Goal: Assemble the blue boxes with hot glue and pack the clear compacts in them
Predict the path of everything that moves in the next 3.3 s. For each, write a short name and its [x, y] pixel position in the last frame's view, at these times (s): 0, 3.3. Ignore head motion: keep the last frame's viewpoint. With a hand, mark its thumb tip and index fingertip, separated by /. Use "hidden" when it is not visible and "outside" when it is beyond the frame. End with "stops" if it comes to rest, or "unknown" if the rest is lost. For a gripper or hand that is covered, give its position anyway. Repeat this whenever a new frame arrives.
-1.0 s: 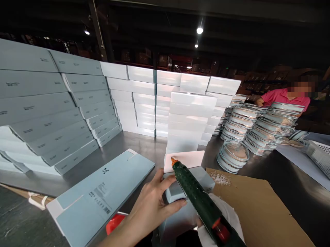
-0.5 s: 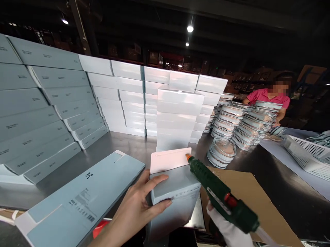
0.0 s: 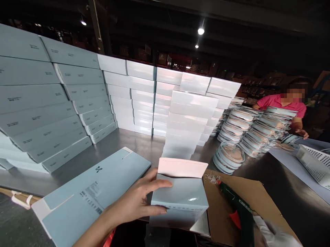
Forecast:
green hot glue gun: [240, 208] [246, 213]
light blue box: [179, 196] [201, 80]
right hand: [245, 207]/[244, 207] outside/[185, 243]

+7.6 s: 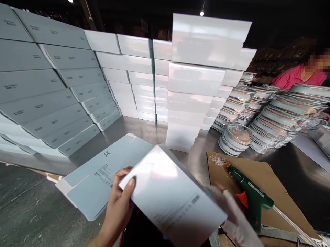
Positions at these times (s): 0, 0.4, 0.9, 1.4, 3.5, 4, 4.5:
light blue box: [173, 199] [183, 224] [161, 185] [186, 193] [188, 176] [187, 176] [185, 179]
clear oval compact: [239, 133] [239, 133] [242, 134] [255, 161] hidden hidden hidden
left hand: [137, 179]/[136, 179] [165, 239]/[183, 201] [139, 189]/[149, 171] [164, 200]/[176, 162] [186, 180]/[186, 160] [183, 179]/[183, 162] [168, 191]/[175, 170]
right hand: [220, 210]/[214, 187] [255, 221]/[225, 219] [255, 131]/[257, 130] [289, 117]/[268, 132] unknown

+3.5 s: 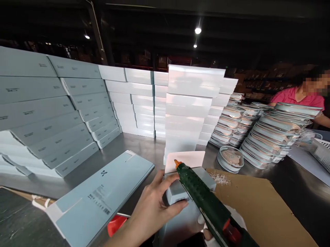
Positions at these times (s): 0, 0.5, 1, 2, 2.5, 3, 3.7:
green hot glue gun: hidden hidden [252, 212] [242, 214] [242, 214] [242, 214] hidden
light blue box: [186, 196] [185, 196] [182, 199] [178, 198] [211, 119] [251, 22] [220, 52]
left hand: [183, 200]/[183, 178] [179, 199]/[180, 181] [165, 214]/[171, 189] [161, 201]/[164, 193] [159, 191]/[162, 184] [108, 179]/[110, 172] [122, 164]/[123, 156]

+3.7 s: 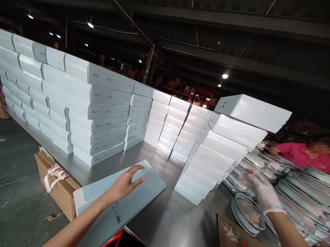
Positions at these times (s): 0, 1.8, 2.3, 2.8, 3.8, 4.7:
light blue box: [238, 132] [188, 110] [154, 95] [151, 94] stops
light blue box: [253, 112] [206, 91] [161, 80] [158, 79] [192, 171] [171, 168]
stack of sealed boxes: [211, 168] [172, 146] [145, 129] [143, 126] stops
pile of flat blue box blanks: [121, 199] [143, 203] hidden hidden [153, 209] [145, 220]
left hand: [142, 176]/[143, 168] [158, 157]/[159, 154] [134, 142]/[132, 143] [132, 141]/[129, 141] [142, 233]/[158, 200] [142, 231]/[150, 195]
right hand: [239, 177]/[240, 176] [170, 160]/[167, 163] unknown

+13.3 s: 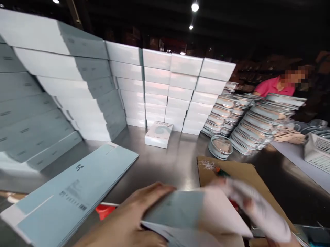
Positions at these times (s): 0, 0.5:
light blue box: [191, 218] [153, 179]
left hand: outside/[179, 201] [141, 187]/[145, 173]
right hand: [230, 181]/[220, 172] [230, 140]/[232, 138]

